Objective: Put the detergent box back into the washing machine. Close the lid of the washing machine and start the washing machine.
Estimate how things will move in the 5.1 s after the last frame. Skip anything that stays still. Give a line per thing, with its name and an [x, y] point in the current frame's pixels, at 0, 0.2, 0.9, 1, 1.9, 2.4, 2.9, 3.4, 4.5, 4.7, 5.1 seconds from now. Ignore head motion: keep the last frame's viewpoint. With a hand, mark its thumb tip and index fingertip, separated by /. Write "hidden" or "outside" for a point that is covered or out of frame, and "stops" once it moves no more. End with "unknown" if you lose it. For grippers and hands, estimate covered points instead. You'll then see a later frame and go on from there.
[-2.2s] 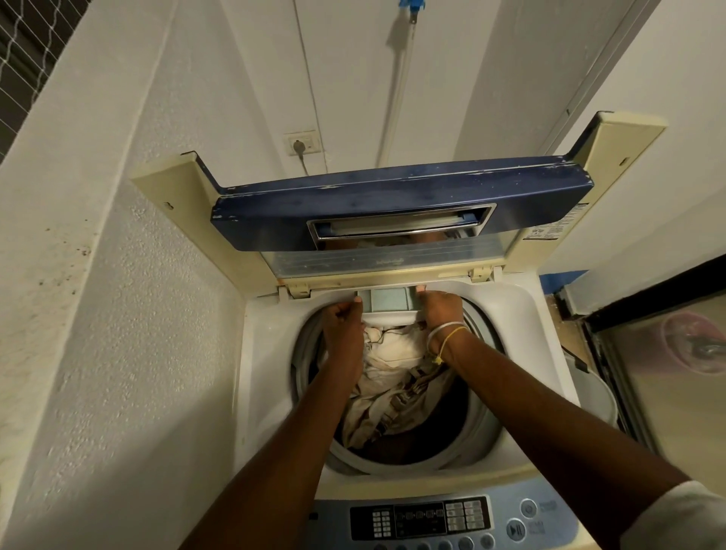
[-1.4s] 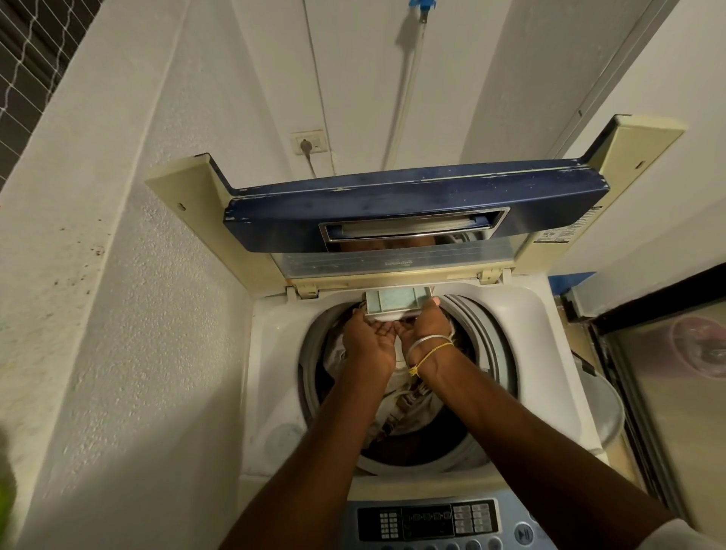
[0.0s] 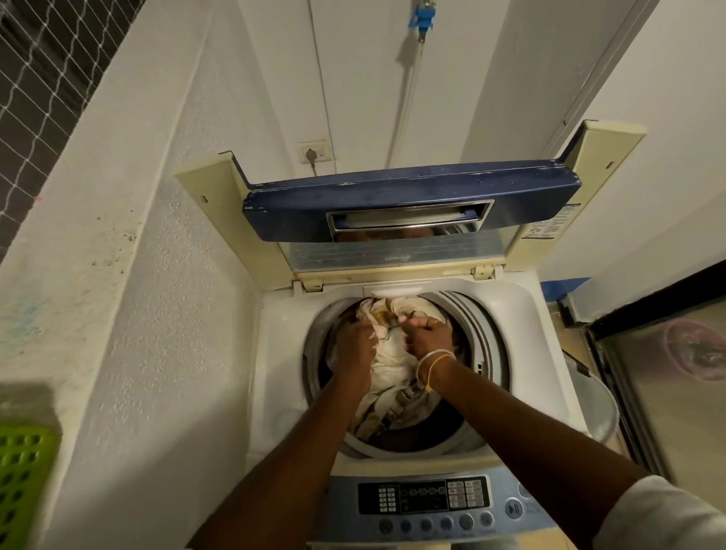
blue folding washing machine lid: [406, 215] [406, 215] [406, 215] [406, 215] [399, 221] [402, 247] [410, 282] [417, 318] [406, 348] [405, 351] [410, 354]
left hand: [373, 327]/[376, 330] [380, 348]/[386, 351] [389, 320]/[392, 311] [392, 312]/[391, 299] [384, 278]/[391, 219] [390, 302]/[398, 264] [387, 352]/[397, 327] [407, 414]/[393, 410] [382, 460]/[395, 444] [379, 483]/[399, 451] [378, 530]/[391, 473]
right hand: [400, 319]/[405, 328] [404, 341]/[404, 338] [426, 300]/[420, 298] [429, 286]/[423, 286] [425, 277]/[427, 219] [441, 292]/[437, 270] [458, 355]/[448, 344] [456, 398]/[454, 391] [452, 459]/[437, 455] [449, 466]/[436, 457] [454, 519]/[453, 466]

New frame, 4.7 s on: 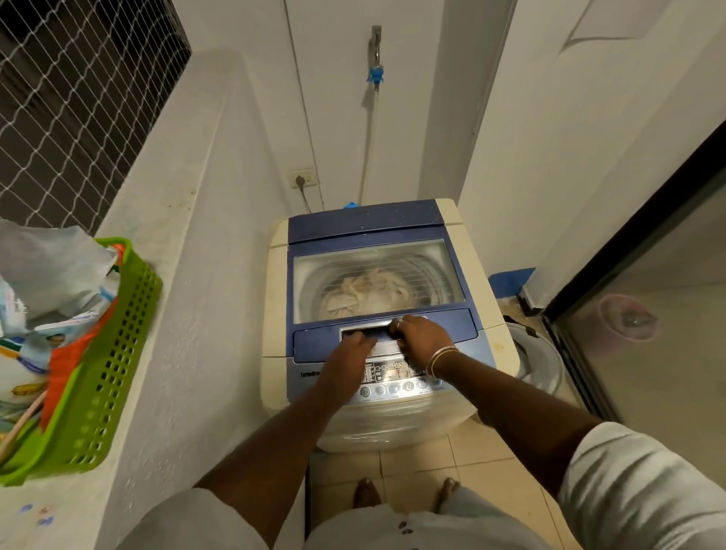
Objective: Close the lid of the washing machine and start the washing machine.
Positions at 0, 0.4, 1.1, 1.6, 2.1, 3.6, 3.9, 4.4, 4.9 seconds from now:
left hand: [359, 363]/[373, 342] [360, 388]/[367, 350] [394, 437]/[378, 399] [391, 445]/[375, 404] [395, 439]/[381, 399] [409, 412]/[392, 377] [414, 407]/[398, 372] [414, 406]/[397, 371] [419, 417]/[402, 379]
right hand: [407, 344]/[398, 341] [411, 372]/[409, 342] [430, 426]/[432, 382] [413, 445]/[419, 398] [420, 442]/[426, 395] [445, 418]/[458, 365] [446, 417]/[458, 365] [447, 420]/[456, 366] [459, 422]/[459, 371]

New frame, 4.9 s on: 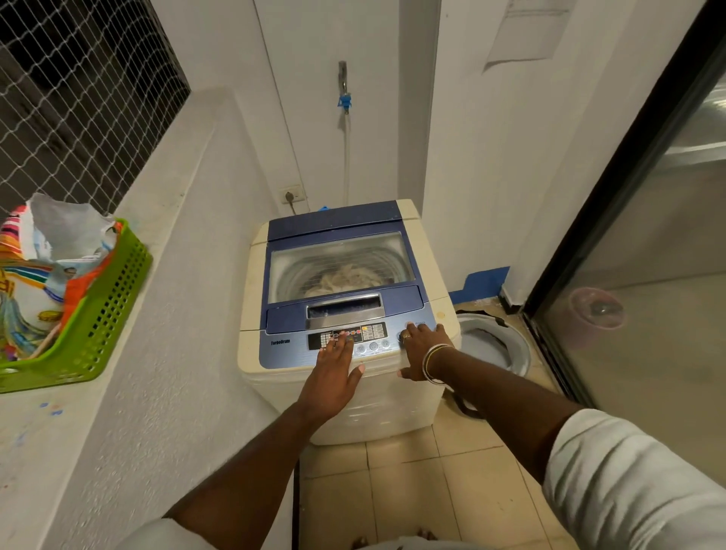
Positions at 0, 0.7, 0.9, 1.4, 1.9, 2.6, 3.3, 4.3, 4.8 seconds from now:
left hand: [361, 364]/[350, 337] [340, 382]/[329, 353] [337, 395]/[325, 364] [332, 416]/[320, 382] [327, 419]/[315, 385] [330, 412]/[318, 378] [312, 407]/[298, 376] [306, 415]/[293, 383] [327, 418]/[316, 382]
right hand: [400, 373]/[404, 333] [373, 384]/[383, 344] [359, 399]/[372, 356] [337, 419]/[355, 373] [335, 426]/[352, 378] [335, 427]/[351, 380] [321, 410]/[332, 364] [338, 417]/[338, 373] [350, 422]/[359, 377]

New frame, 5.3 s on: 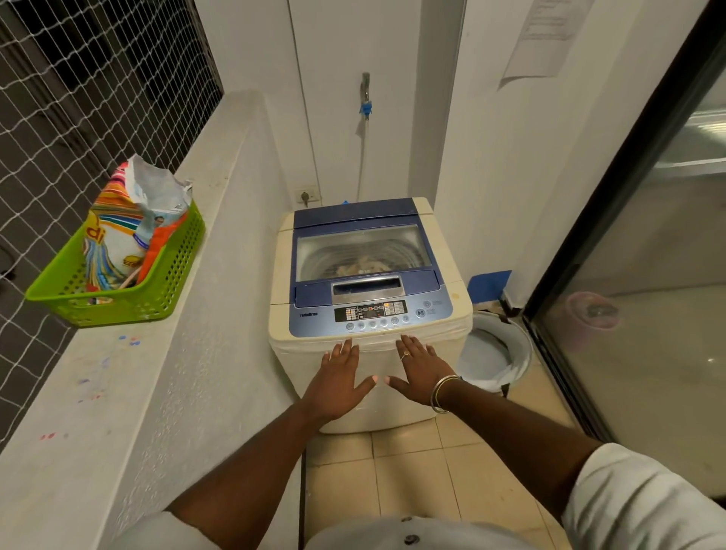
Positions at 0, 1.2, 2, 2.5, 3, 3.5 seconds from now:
left hand: [375, 374]/[357, 342] [387, 362]/[370, 335] [385, 354]/[370, 328] [383, 343]/[368, 318] [381, 345]/[366, 319] [369, 350]/[352, 324]
right hand: [386, 375]/[400, 337] [396, 365]/[407, 332] [403, 350]/[417, 317] [404, 349]/[414, 318] [415, 329]/[419, 316] [390, 356]/[403, 321]

